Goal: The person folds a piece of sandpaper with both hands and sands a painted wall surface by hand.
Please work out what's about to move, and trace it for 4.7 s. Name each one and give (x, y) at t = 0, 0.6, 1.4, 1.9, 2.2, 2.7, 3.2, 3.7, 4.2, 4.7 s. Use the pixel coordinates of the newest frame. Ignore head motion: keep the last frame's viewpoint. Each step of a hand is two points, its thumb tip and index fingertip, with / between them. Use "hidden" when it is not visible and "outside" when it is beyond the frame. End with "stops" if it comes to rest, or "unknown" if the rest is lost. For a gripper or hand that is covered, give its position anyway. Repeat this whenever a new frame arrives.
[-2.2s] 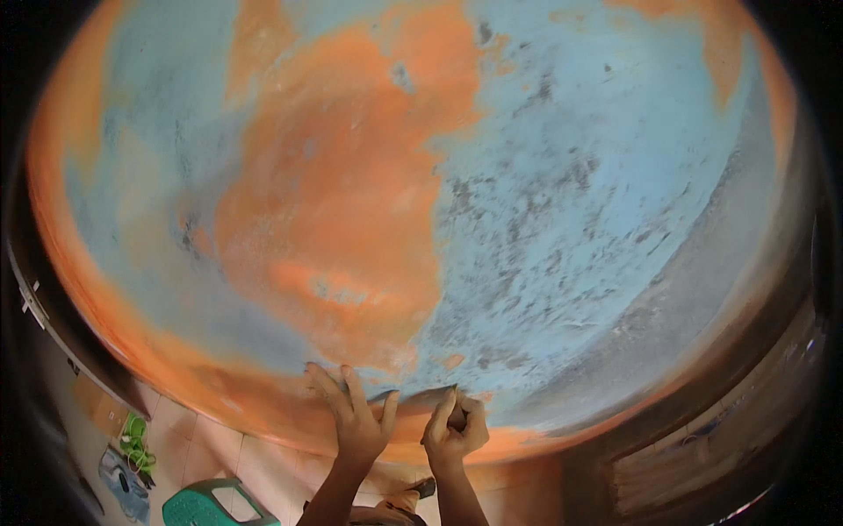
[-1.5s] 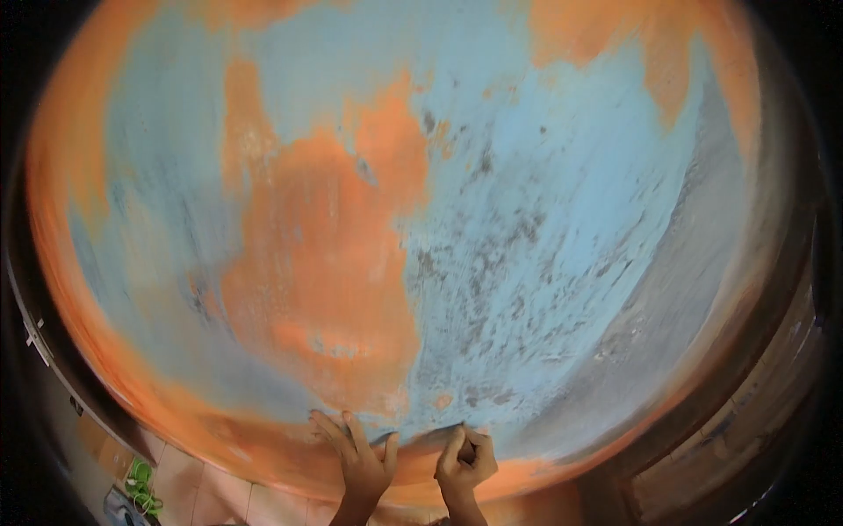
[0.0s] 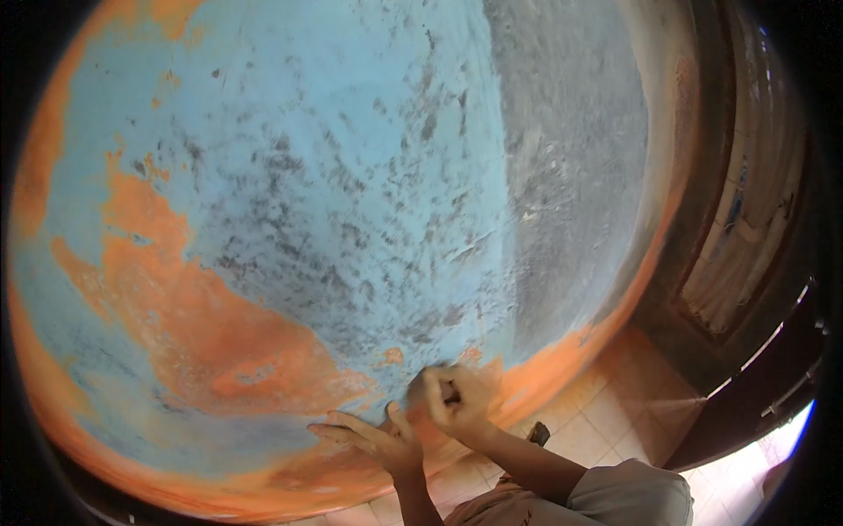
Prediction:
folded brown sandpaper: (449, 392) (450, 391) (455, 384) (454, 388) (447, 392) (459, 385) (447, 389) (437, 393) (445, 374) (469, 360)
right hand: (429, 375)/(433, 371) (439, 369)/(441, 370) (439, 367)/(442, 369) (440, 368)/(444, 374) (433, 371)/(437, 377) (440, 368)/(446, 373) (430, 374)/(438, 375) (422, 379)/(427, 386) (428, 356)/(432, 360) (448, 346)/(449, 355)

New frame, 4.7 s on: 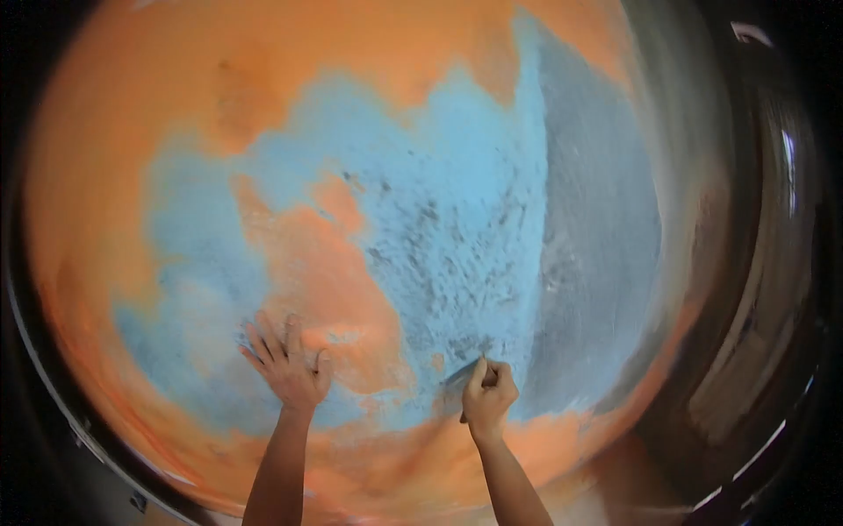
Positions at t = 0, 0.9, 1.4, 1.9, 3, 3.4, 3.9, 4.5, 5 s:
folded brown sandpaper: (489, 377) (491, 402) (499, 392) (483, 407) (481, 410) (493, 412) (480, 409) (476, 413) (464, 412)
left hand: (321, 348)/(289, 314) (326, 346)/(293, 312) (327, 345)/(291, 311) (329, 352)/(286, 318) (342, 395)/(307, 373) stops
right hand: (477, 364)/(475, 371) (480, 387)/(476, 392) (490, 379)/(481, 386) (486, 391)/(479, 398) (469, 396)/(468, 395) (484, 398)/(481, 400) (475, 393)/(472, 395) (474, 396)/(469, 402) (464, 397)/(459, 401)

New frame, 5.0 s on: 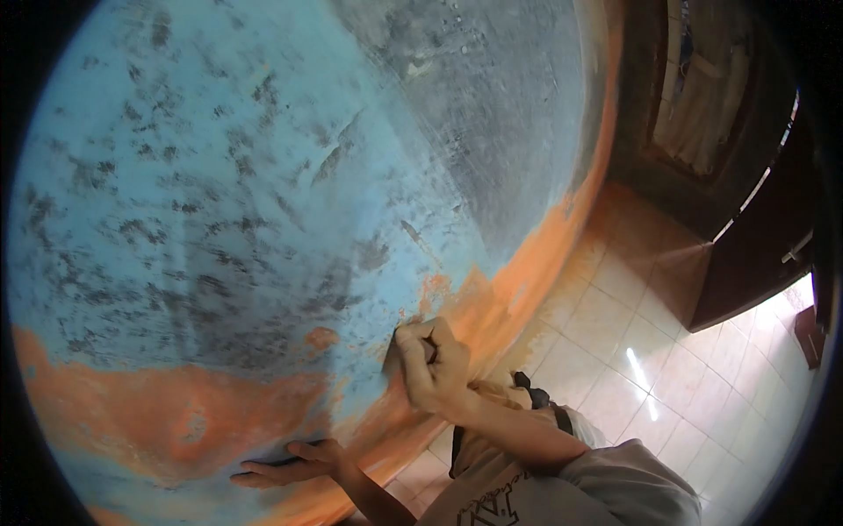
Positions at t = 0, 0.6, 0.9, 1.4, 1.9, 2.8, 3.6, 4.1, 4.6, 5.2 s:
folded brown sandpaper: (428, 351) (426, 354) (439, 337) (429, 348) (425, 352) (429, 346) stops
right hand: (411, 331)/(410, 339) (409, 328)/(409, 334) (418, 315)/(419, 323) (412, 328)/(414, 334) (407, 330)/(410, 335) (408, 329)/(411, 337) (413, 322)/(418, 325) (408, 332)/(416, 321) (411, 332)/(420, 321) (417, 330)/(418, 320)

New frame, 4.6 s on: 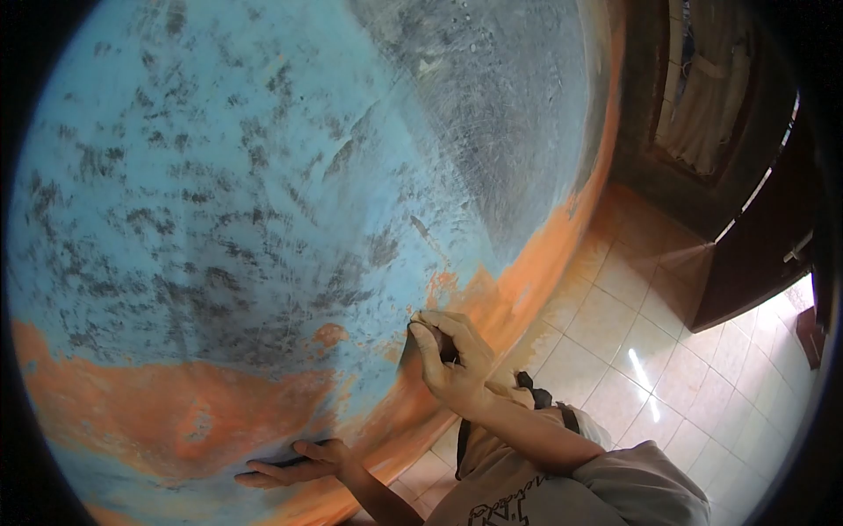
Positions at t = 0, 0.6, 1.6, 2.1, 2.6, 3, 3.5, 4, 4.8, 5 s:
folded brown sandpaper: (443, 342) (443, 342) (428, 353) stops

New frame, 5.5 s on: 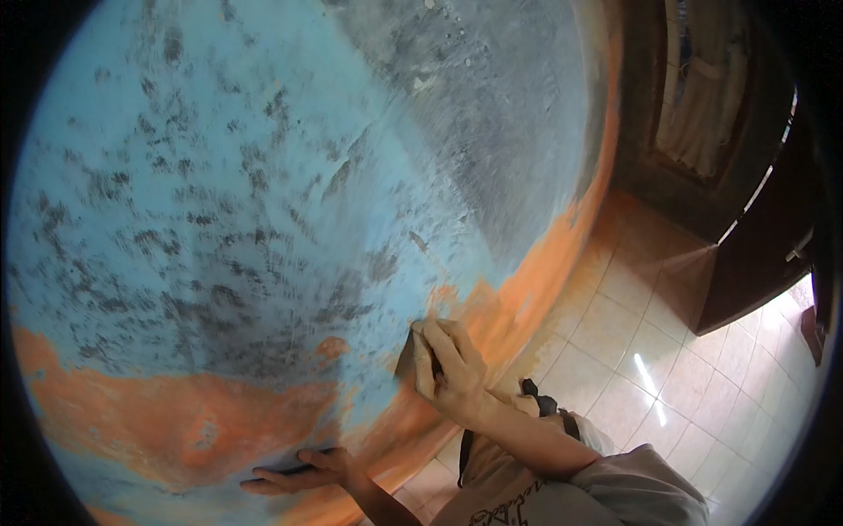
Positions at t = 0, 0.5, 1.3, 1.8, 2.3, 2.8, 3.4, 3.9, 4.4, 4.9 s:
right hand: (422, 338)/(422, 323) (417, 341)/(419, 327) (416, 340)/(416, 327) (415, 338)/(416, 325) (415, 347)/(416, 331) (418, 337)/(419, 320) (419, 335)/(418, 321) (428, 321)/(429, 308) (425, 324)/(428, 310) (413, 331)/(414, 313)

